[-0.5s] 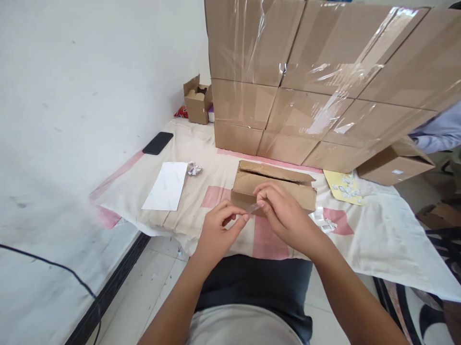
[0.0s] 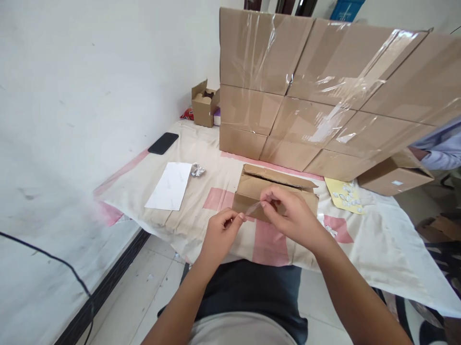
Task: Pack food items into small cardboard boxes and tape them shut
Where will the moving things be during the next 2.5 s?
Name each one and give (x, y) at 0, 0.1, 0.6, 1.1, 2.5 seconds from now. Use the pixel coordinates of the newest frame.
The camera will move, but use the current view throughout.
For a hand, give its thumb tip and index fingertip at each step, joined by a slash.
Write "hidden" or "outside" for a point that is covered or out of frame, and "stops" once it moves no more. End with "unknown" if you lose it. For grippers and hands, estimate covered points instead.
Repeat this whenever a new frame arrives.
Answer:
long brown cardboard box: (277, 192) (277, 192) (270, 193) (267, 186) (275, 188)
strip of clear tape: (253, 208) (261, 205) (250, 190) (242, 179) (241, 185)
left hand: (243, 214)/(244, 225) (240, 208)/(241, 215) (243, 183)/(248, 172) (244, 182)/(248, 168) (240, 182)/(243, 171)
right hand: (265, 204)/(264, 206) (271, 199)/(269, 200) (255, 175)/(242, 163) (246, 172)/(242, 163) (299, 172)/(300, 173)

